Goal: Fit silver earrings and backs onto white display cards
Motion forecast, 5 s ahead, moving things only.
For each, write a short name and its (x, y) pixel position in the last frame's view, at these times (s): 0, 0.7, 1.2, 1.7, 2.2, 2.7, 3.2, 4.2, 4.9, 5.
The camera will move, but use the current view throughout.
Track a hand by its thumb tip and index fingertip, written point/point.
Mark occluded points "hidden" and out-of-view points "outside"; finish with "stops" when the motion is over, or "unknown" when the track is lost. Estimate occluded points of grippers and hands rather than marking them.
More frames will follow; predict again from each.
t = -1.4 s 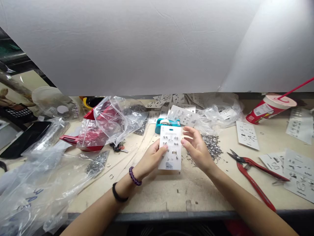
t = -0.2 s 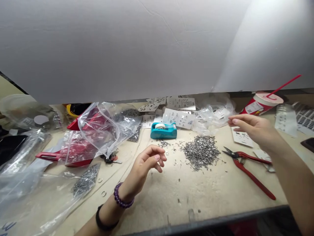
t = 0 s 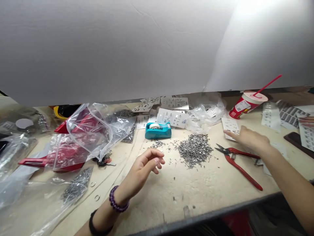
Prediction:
white earring display card: (225, 135) (189, 147) (157, 148) (159, 146) (167, 147) (171, 147) (168, 148) (158, 149) (162, 155) (164, 156)
red-handled pliers: (233, 156) (233, 156) (233, 156) (233, 156) (233, 156) (233, 156) (233, 156) (232, 156) (194, 160) (188, 159)
left hand: (159, 156)/(162, 157) (164, 164)/(170, 152) (151, 151)/(157, 144) (161, 159)/(163, 151) (159, 166)/(167, 153) (155, 162)/(163, 153) (155, 161)/(163, 154) (153, 152)/(156, 150) (158, 155)/(162, 152) (159, 156)/(163, 152)

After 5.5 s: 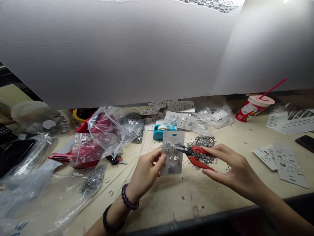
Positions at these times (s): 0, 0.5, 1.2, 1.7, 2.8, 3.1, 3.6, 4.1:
white earring display card: (172, 153) (174, 153) (173, 154) (174, 150) (167, 148) (162, 144) stops
red-handled pliers: (196, 155) (207, 166) (195, 163) (199, 167) (211, 173) (233, 178) (187, 169) (188, 173)
left hand: (167, 156)/(171, 153) (163, 156)/(169, 154) (166, 156)/(170, 151) (161, 156)/(167, 154) (161, 150)/(163, 147) (158, 147)/(158, 142) (163, 152)/(158, 142) (166, 154)/(161, 144)
right hand: (206, 166)/(200, 147) (220, 174)/(201, 166) (204, 175)/(205, 159) (206, 182)/(200, 165) (222, 185)/(202, 170) (268, 197)/(206, 178) (188, 181)/(187, 157) (183, 182)/(179, 166)

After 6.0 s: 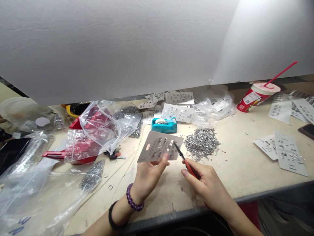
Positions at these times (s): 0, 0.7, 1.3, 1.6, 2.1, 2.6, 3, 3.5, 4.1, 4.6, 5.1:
white earring display card: (160, 147) (161, 141) (165, 146) (168, 149) (142, 133) (153, 139) (155, 140) (159, 143) (163, 145) (160, 139) (167, 145)
red-handled pliers: (189, 167) (250, 142) (240, 140) stops
left hand: (169, 155)/(167, 152) (157, 144)/(154, 138) (161, 148)/(158, 145) (161, 147)/(160, 143) (133, 134)/(132, 130) (147, 138)/(145, 135) (149, 139)/(148, 136) (153, 141)/(152, 138) (156, 143)/(155, 138) (160, 146)/(160, 138) (159, 142)/(154, 135)
right hand: (182, 169)/(180, 170) (237, 147)/(245, 136) (174, 155)/(170, 153) (181, 148)/(177, 149) (172, 121)/(170, 121) (171, 119)/(172, 122) (174, 119)/(176, 124) (175, 120)/(176, 124) (176, 119)/(177, 124) (177, 138)/(174, 130) (180, 134)/(172, 132)

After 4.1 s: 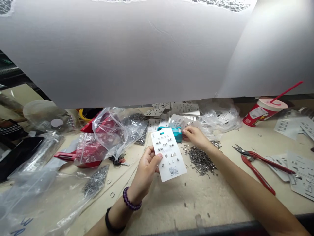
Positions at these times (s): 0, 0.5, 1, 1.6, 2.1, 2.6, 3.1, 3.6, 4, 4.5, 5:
white earring display card: (169, 154) (167, 148) (173, 155) (172, 157) (171, 157) (170, 157) (169, 159) (168, 160) (167, 160) (170, 158) (172, 158)
left hand: (162, 152)/(161, 147) (166, 156)/(166, 147) (165, 151)/(160, 143) (166, 154)/(160, 141) (166, 153)/(160, 143) (171, 158)/(162, 145) (168, 157)/(162, 147) (167, 158)/(162, 150) (169, 159)/(163, 149) (163, 154)/(157, 148) (164, 154)/(159, 145)
right hand: (182, 129)/(183, 133) (183, 148)/(180, 141) (186, 145)/(179, 142) (175, 157)/(173, 143) (175, 158)/(173, 146) (175, 158)/(172, 148) (173, 161)/(169, 147) (172, 160)/(170, 150) (172, 159)/(170, 150) (181, 129)/(178, 128) (175, 128)/(180, 133)

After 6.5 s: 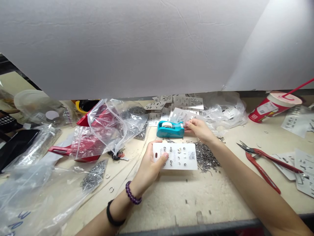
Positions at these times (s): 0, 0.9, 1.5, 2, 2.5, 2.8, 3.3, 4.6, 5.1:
white earring display card: (175, 156) (166, 145) (169, 162) (168, 162) (168, 164) (171, 157) (193, 147) (197, 164) (177, 164)
left hand: (168, 151)/(162, 143) (163, 147)/(159, 142) (171, 154)/(170, 144) (171, 154)/(169, 143) (171, 155)/(169, 146) (170, 149)/(168, 141) (198, 132)/(188, 124) (181, 153)/(173, 154) (163, 142)/(167, 138)
right hand: (185, 122)/(187, 126) (184, 136)/(183, 122) (179, 139)/(177, 139) (173, 149)/(171, 151) (170, 149)/(174, 153) (170, 142)/(180, 147) (204, 135)/(204, 140) (194, 145)/(196, 149) (180, 146)/(180, 148)

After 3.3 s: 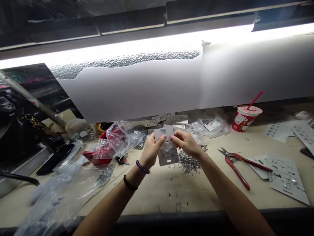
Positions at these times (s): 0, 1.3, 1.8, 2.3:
white earring display card: (166, 146) (172, 160) (157, 159) (155, 156)
left hand: (167, 136)/(165, 132) (160, 151)/(158, 154) (148, 144)/(153, 143) (152, 153)/(153, 155)
right hand: (171, 137)/(174, 142) (169, 145)/(172, 150) (158, 146)/(161, 149) (161, 148)/(161, 145)

